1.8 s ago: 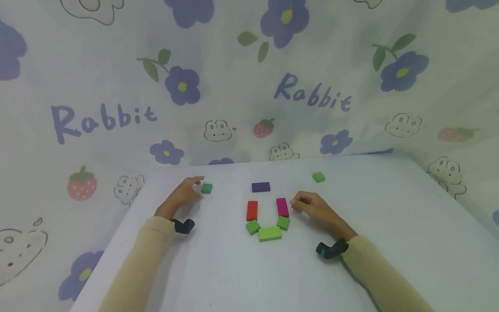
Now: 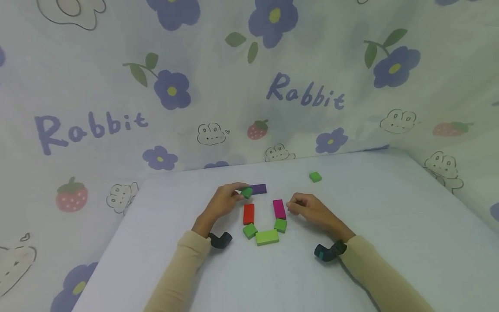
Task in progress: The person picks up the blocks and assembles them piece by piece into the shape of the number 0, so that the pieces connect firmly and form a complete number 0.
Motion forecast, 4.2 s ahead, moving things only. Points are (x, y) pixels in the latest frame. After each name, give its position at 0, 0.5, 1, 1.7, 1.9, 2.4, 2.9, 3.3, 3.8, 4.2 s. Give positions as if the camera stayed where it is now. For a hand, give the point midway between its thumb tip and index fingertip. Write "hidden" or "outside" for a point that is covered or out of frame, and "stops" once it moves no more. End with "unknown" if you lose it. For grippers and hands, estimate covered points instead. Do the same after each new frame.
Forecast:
dark green square block: (247, 192) (251, 196) stops
left hand: (238, 194) (242, 197) (244, 197) (245, 198) (244, 197) (244, 197) (244, 196) (226, 197) (219, 197) (220, 200)
right hand: (281, 209) (281, 210) (281, 210) (280, 210) (280, 210) (280, 211) (280, 211) (281, 208) (300, 176) (321, 161)

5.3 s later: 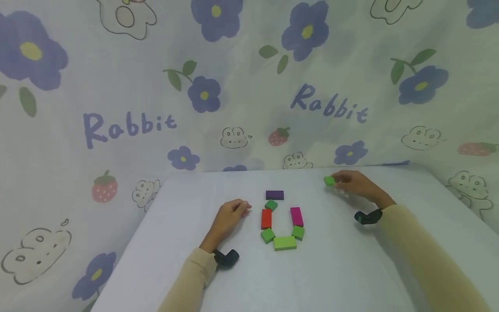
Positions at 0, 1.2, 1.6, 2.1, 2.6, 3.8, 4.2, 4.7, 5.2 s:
light green square block: (329, 181) (294, 196) (293, 200) (292, 201) stops
right hand: (325, 182) (290, 196) (288, 200) (287, 201) (286, 200) (271, 190) (268, 194) (270, 197) (270, 199)

